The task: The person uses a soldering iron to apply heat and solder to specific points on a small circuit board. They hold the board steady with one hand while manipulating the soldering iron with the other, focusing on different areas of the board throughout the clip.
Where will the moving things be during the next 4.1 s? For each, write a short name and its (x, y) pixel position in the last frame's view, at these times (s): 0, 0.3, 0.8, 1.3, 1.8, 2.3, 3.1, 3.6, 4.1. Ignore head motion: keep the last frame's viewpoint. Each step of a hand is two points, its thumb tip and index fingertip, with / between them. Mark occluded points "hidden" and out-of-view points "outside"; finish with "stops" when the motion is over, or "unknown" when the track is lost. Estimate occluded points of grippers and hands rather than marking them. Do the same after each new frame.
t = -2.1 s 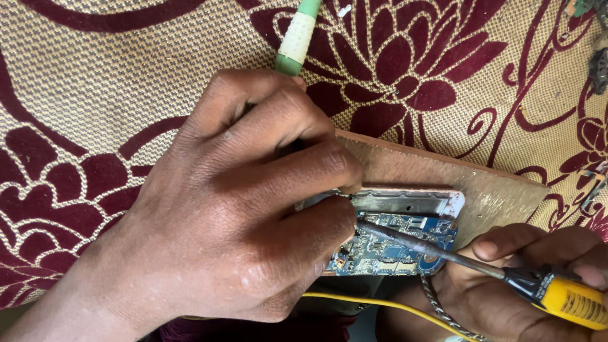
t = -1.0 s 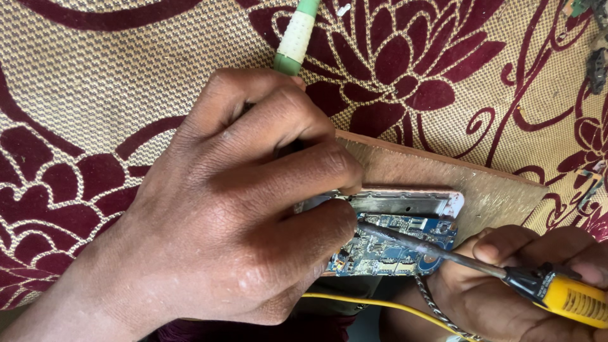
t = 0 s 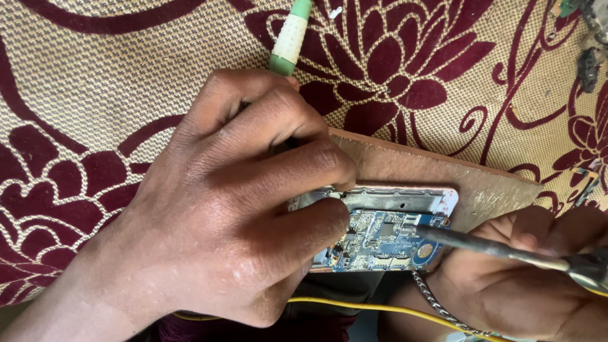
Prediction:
yellow-handled soldering iron: (587, 270) (559, 255) (535, 265) (516, 267) (518, 261) (518, 268) (527, 283) (527, 271) (519, 270)
left hand: (318, 255)/(325, 224) (329, 240)/(341, 234) (338, 233)/(347, 225) (344, 242)/(349, 225) (338, 243)/(344, 223) (334, 241)/(340, 227) (332, 238)/(332, 225) (325, 239)/(333, 227) (318, 246)/(341, 224)
right hand: (578, 279)/(566, 258) (598, 297)/(561, 254) (565, 274)/(589, 256) (562, 261)/(567, 255) (598, 290)/(538, 252) outside/(546, 258) outside/(570, 270) (575, 301)/(592, 252) outside/(566, 261)

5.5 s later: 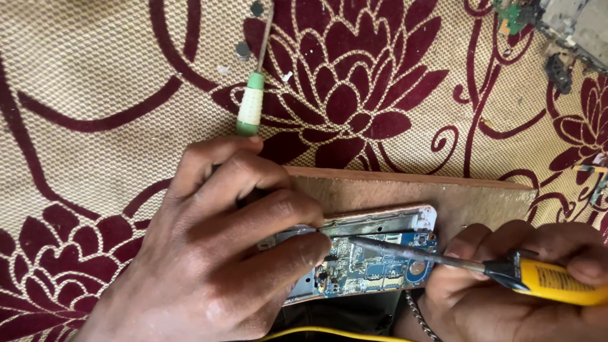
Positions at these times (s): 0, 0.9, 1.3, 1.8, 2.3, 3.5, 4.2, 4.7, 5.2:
yellow-handled soldering iron: (504, 272) (500, 284) (508, 286) (511, 284) (502, 284) (510, 285) (511, 285) stops
left hand: (321, 263)/(323, 253) (326, 274)/(316, 246) (335, 287)/(318, 247) (331, 283)/(315, 244) (330, 284)/(314, 244) (316, 264)/(315, 252) (313, 266)/(315, 253) (310, 265)/(317, 253) (308, 268)/(315, 254)
right hand: outside/(555, 276) (557, 309)/(538, 267) (565, 297)/(528, 262) (565, 301)/(520, 269) (455, 248)/(534, 243) (472, 248)/(527, 246) (461, 262)/(551, 275) (457, 255)/(552, 263) (461, 258)/(569, 286)

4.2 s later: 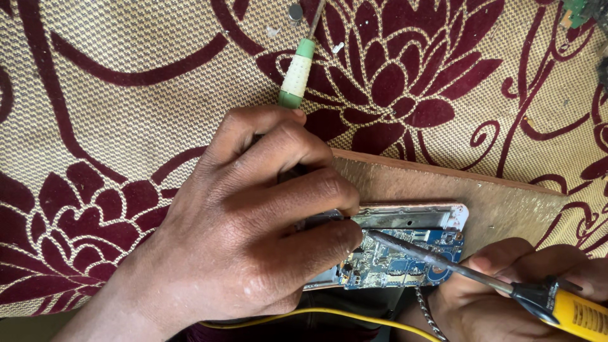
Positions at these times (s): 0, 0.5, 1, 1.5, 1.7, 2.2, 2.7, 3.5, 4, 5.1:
yellow-handled soldering iron: (534, 298) (534, 299) (537, 299) (535, 302) (537, 302) (538, 305) (541, 304) (548, 306) (542, 304) (547, 309)
left hand: (344, 254)/(349, 241) (339, 253)/(350, 242) (337, 256)/(349, 243) (342, 261)/(343, 242) (340, 262)/(341, 242) (347, 258)/(344, 244) (343, 255)/(341, 243) (342, 276)/(341, 242) (340, 278)/(342, 242) (337, 281)/(339, 248)
right hand: (483, 269)/(577, 293) (477, 262)/(579, 281) (481, 265)/(594, 306) (478, 266)/(588, 304) (486, 264)/(596, 300) (488, 266)/(593, 305) (489, 266)/(596, 292) (567, 316)/(549, 289) (511, 289)/(527, 269) (568, 333)/(578, 293)

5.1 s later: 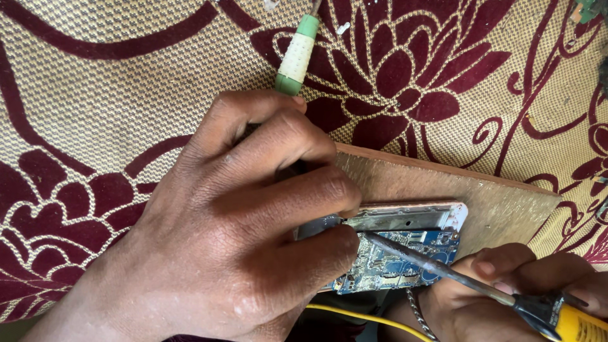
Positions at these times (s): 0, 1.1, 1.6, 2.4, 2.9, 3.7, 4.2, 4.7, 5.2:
left hand: (340, 293)/(342, 255) (349, 281)/(344, 244) (342, 281)/(341, 242) (338, 286)/(346, 240) (338, 288)/(340, 241) (352, 281)/(344, 240) (344, 294)/(331, 246) stops
right hand: (557, 335)/(566, 294) (547, 318)/(558, 292) (568, 326)/(566, 288) (548, 300)/(539, 279) (569, 333)/(571, 295) (582, 341)/(570, 296) (532, 300)/(544, 276) (577, 332)/(555, 298) (570, 322)/(555, 288)

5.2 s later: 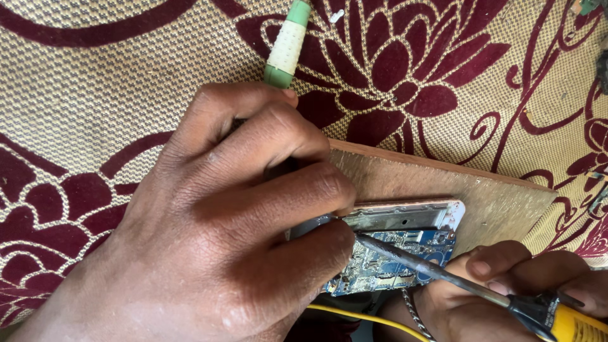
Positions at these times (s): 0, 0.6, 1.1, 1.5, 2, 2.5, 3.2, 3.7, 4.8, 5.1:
yellow-handled soldering iron: (531, 311) (536, 313) (530, 307) (524, 307) (529, 310) (517, 307) (522, 308) stops
left hand: (343, 302)/(324, 249) (342, 297)/(320, 252) (336, 293)/(335, 250) (346, 289)/(343, 246) (340, 291)/(333, 251) (341, 277)/(333, 259) (342, 277)/(338, 255) stops
right hand: (560, 318)/(545, 284) (557, 322)/(547, 292) (564, 326)/(547, 290) (558, 313)/(539, 280) (555, 315)/(546, 286) (541, 297)/(532, 277) (541, 310)/(537, 282) (551, 329)/(546, 292) (551, 327)/(532, 294) outside/(537, 299)

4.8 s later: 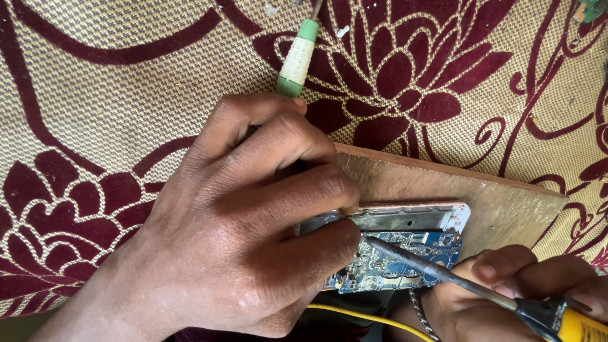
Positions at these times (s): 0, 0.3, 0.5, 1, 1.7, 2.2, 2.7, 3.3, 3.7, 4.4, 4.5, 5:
yellow-handled soldering iron: (539, 314) (538, 312) (534, 310) (543, 313) (520, 306) (515, 310) (498, 300) (502, 299) (491, 298) (477, 288) (477, 288) (489, 291)
left hand: (348, 271)/(344, 246) (347, 271)/(342, 246) (343, 271)/(344, 246) (335, 280)/(344, 245) (329, 257)/(342, 256) (348, 262)/(348, 273) (362, 265)/(373, 273) (357, 270)/(371, 278) (361, 268)/(380, 269) (348, 261)/(379, 264) (350, 262)/(373, 266) (355, 262)/(367, 266)
right hand: (566, 330)/(547, 296) outside/(551, 301) outside/(553, 297) (564, 306)/(537, 285) outside/(590, 312) outside/(604, 328) outside/(579, 313) outside/(587, 311) outside/(574, 309) outside/(555, 289) outside/(549, 287) outside/(553, 288)

